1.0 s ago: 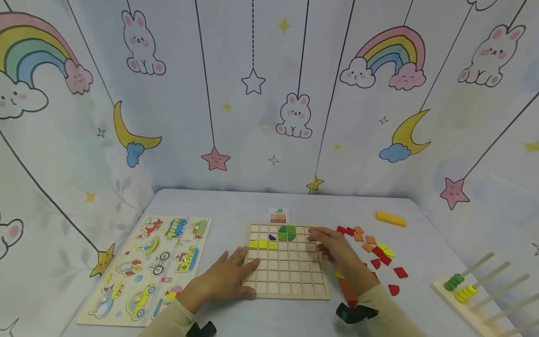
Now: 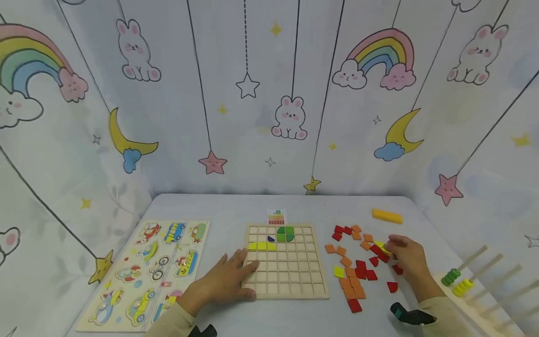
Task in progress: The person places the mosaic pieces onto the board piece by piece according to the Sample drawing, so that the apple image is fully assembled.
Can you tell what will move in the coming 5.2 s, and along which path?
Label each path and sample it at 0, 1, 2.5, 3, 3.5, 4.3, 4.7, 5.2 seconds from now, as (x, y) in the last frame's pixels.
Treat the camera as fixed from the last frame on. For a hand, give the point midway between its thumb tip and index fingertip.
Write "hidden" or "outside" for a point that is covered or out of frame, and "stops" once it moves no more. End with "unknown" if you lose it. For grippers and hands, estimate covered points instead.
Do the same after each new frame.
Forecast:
yellow square tile: (384, 246) (380, 238) (282, 246) stops
yellow square tile: (339, 271) (339, 271) (339, 271) (339, 271) (339, 271) (340, 265) (319, 247) (292, 245)

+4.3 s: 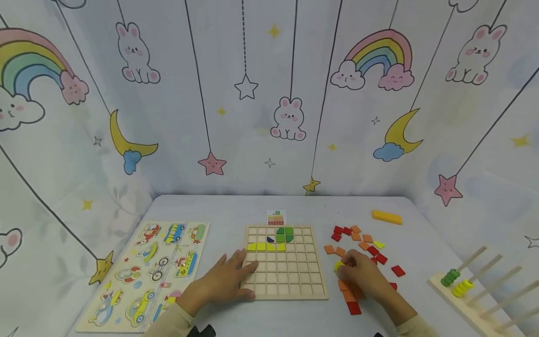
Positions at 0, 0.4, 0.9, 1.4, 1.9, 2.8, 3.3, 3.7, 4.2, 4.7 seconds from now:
yellow square tile: (339, 266) (318, 248) (291, 246) stops
yellow quarter-circle tile: (379, 244) (379, 244) (379, 244) (379, 244) (379, 244) (388, 240) (365, 224) (320, 225) (300, 246) (300, 247)
right hand: (340, 266) (320, 248) (293, 248) (293, 248) (372, 230) (388, 238) (366, 223) (322, 227) (301, 250) (309, 242)

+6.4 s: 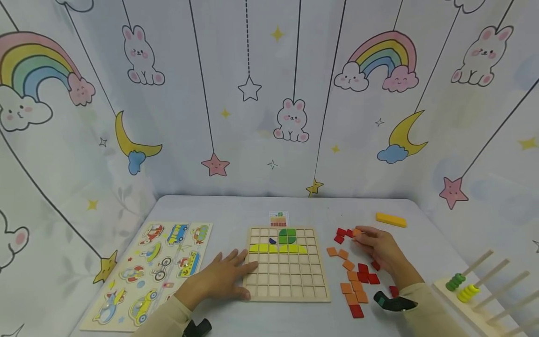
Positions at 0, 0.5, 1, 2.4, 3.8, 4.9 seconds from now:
orange square tile: (356, 232) (306, 255) stops
orange square tile: (358, 232) (358, 232) (358, 232) (359, 234) (306, 264) (305, 268)
right hand: (358, 231) (306, 256) (304, 259) (361, 231) (307, 264) unknown

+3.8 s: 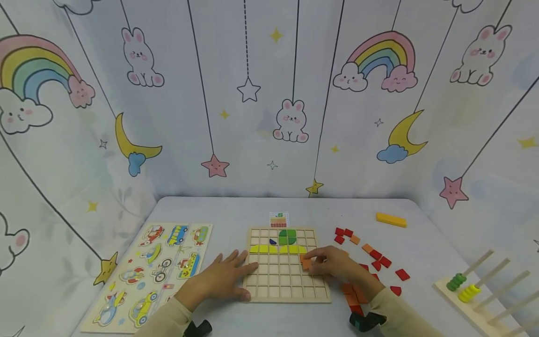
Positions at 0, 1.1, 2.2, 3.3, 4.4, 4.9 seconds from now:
orange square tile: (355, 240) (355, 240) (362, 238) (305, 243) (294, 258) (294, 258)

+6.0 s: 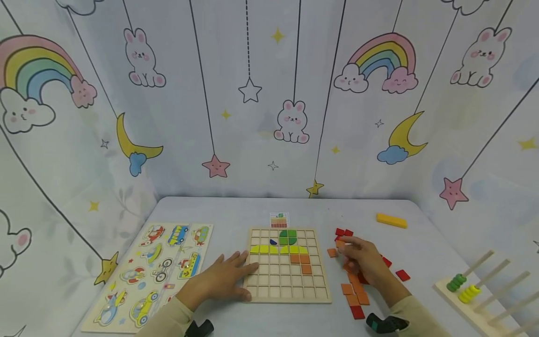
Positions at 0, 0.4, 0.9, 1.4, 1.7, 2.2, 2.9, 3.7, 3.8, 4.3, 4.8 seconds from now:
orange square tile: (340, 244) (314, 251) (296, 266) stops
orange square tile: (333, 253) (333, 253) (333, 253) (333, 253) (333, 253) (332, 253) (338, 241) (297, 247) (289, 254) (285, 258) (284, 259)
right hand: (341, 243) (315, 252) (294, 269) (298, 265) (327, 247) (336, 251) (337, 238) (297, 248) (289, 255) (285, 260) (297, 251)

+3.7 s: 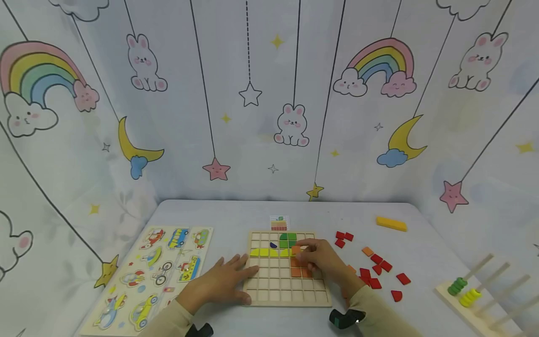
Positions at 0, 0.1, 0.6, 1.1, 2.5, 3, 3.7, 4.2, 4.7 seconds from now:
orange square tile: (297, 250) (289, 257) (285, 260) stops
orange square tile: (351, 270) (351, 270) (351, 270) (351, 270) (348, 247) (325, 236) (285, 268) stops
right hand: (298, 251) (289, 258) (285, 263) (297, 254) (348, 243) (326, 237) (284, 269) (286, 270) unknown

